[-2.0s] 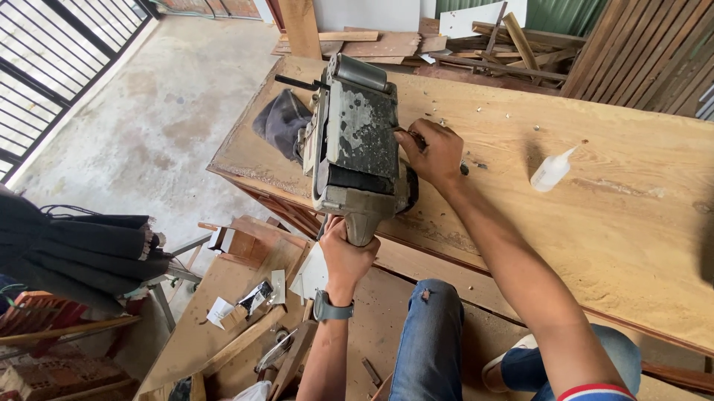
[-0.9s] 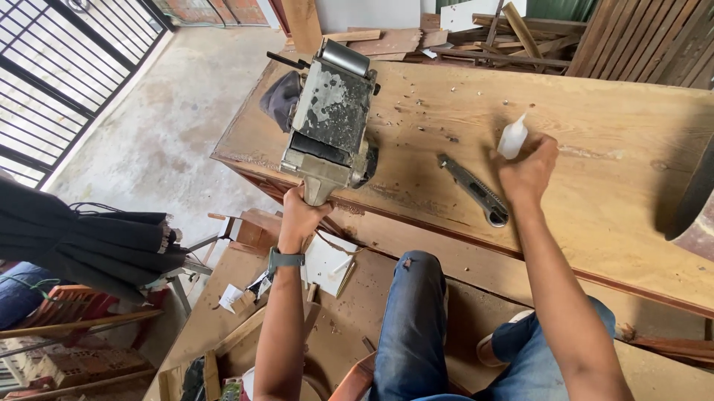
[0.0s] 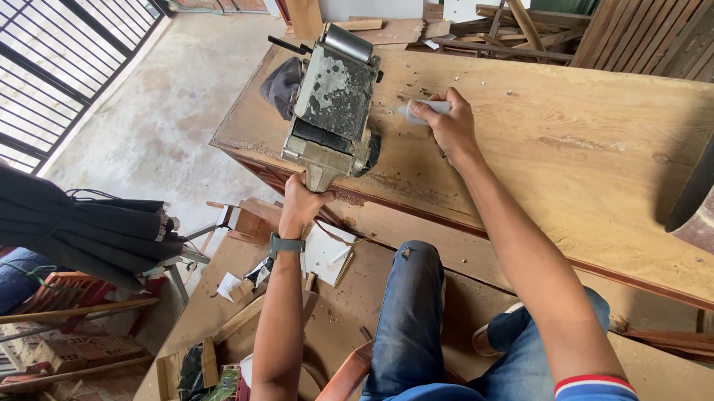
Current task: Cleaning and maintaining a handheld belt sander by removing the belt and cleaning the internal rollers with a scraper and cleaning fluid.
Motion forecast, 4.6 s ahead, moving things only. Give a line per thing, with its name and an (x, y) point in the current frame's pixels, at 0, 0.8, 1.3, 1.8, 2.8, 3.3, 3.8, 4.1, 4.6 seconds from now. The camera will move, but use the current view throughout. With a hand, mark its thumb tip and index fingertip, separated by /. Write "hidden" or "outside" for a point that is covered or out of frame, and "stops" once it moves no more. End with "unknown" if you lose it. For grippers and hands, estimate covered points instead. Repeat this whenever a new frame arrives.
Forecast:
small white squeeze bottle: (424, 110) (410, 87) (406, 77) (406, 82) (420, 95) (488, 124) (488, 121) (483, 125) (483, 125)
right hand: (413, 102)/(426, 100) (393, 80)/(419, 83) (391, 69)/(417, 73) (392, 73)/(418, 78) (407, 89)/(421, 90) (469, 133)/(489, 115) (473, 135)/(495, 119) (409, 113)/(406, 101) (369, 93)/(373, 86)

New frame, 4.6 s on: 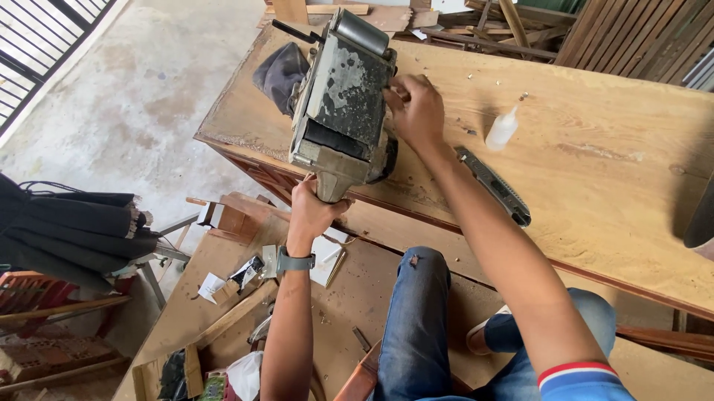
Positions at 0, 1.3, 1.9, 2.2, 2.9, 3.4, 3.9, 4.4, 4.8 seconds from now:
left hand: (348, 207)/(338, 196) (349, 203)/(331, 203) (346, 204)/(331, 204) (345, 204)/(329, 204) (343, 205)/(326, 207) (344, 205)/(328, 204) (343, 204)/(326, 203) (347, 205)/(330, 204) (358, 204)/(349, 193)
right hand: (384, 91)/(389, 83) (414, 126)/(402, 85) (400, 107)/(379, 79) (407, 110)/(378, 78) (398, 92)/(368, 71) (399, 104)/(361, 66) (415, 118)/(383, 53) (402, 118)/(370, 66) (497, 207)/(488, 170)

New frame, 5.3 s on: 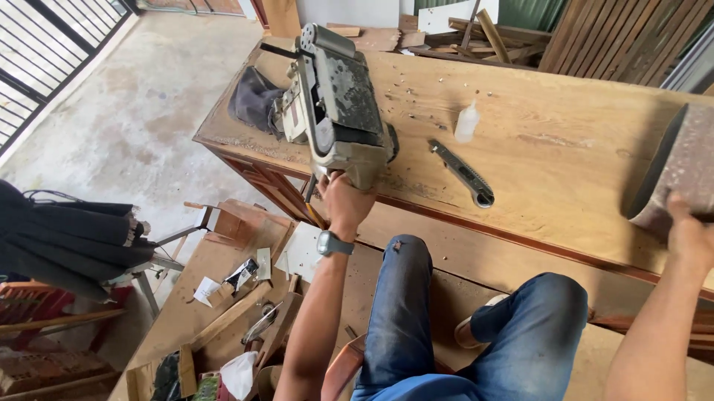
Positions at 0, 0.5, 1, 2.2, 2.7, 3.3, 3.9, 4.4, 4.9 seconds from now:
handheld belt sander: (340, 109) (344, 111) (347, 123) (349, 116) (348, 115) (344, 134) (361, 108) (351, 112) (368, 102)
reddish-brown sanding belt: (675, 167) (527, 123) (280, 49) hidden hidden (285, 46) (282, 71) (306, 41) (297, 59)
left hand: (375, 185)/(366, 190) (380, 205)/(376, 199) (386, 205)/(382, 193) (401, 200)/(385, 196) (400, 200)/(385, 196) (386, 208)/(385, 201) (397, 197)/(385, 167) (400, 196)/(393, 193) (401, 196)/(391, 174)

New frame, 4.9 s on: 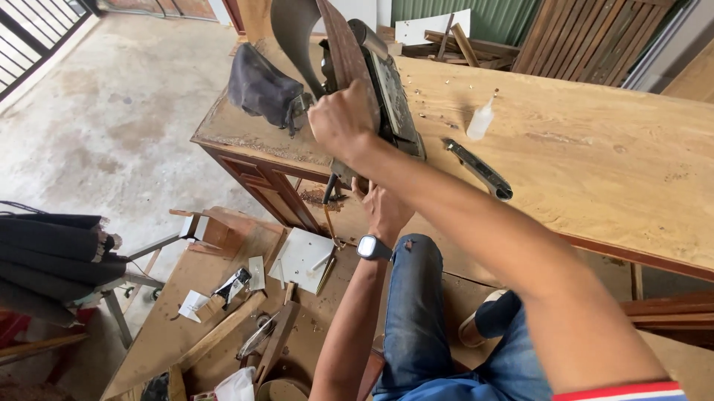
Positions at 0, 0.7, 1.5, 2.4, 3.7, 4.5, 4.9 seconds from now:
handheld belt sander: (377, 100) (356, 140) (355, 133) (372, 104) (352, 106) (360, 109) (367, 107)
reddish-brown sanding belt: (329, 50) (300, 61) (363, 29) (348, 25) (388, 80) (392, 96) (396, 94)
left hand: (410, 193)/(399, 171) (402, 197)/(390, 194) (406, 199)/(394, 191) (402, 196)/(393, 181) (401, 205)/(392, 186) (308, 130)/(302, 108) (326, 33)/(333, 42)
right hand: (324, 115)/(333, 129) (343, 66)/(350, 81) (300, 59)/(300, 51) (324, 98)/(314, 60) (370, 160)/(379, 113) (376, 186)/(401, 175) (375, 189)/(378, 184)

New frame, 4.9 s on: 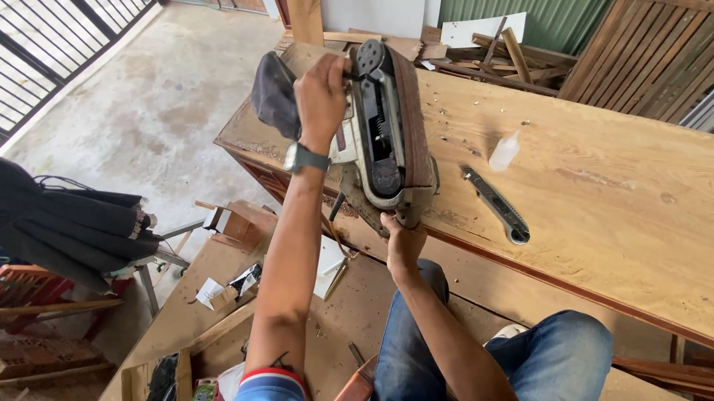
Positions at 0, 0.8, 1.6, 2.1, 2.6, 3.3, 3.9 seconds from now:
handheld belt sander: (379, 134) (376, 132) (356, 194) (266, 330) (305, 333) (338, 351) (345, 357)
reddish-brown sanding belt: (412, 123) (404, 124) (389, 167) (264, 289) (308, 302) (325, 327) (331, 339)
left hand: (340, 58)/(349, 66) (310, 76)/(327, 81) (294, 147)/(294, 136) (199, 338)/(196, 324) (266, 345)/(261, 339) (300, 375)/(306, 379) (314, 398)/(318, 395)
right hand: (382, 215)/(386, 211) (382, 213)/(400, 208) (403, 259)/(407, 249) (338, 321)/(340, 317) (363, 321)/(364, 320) (373, 330)/(384, 325) (383, 332)/(384, 321)

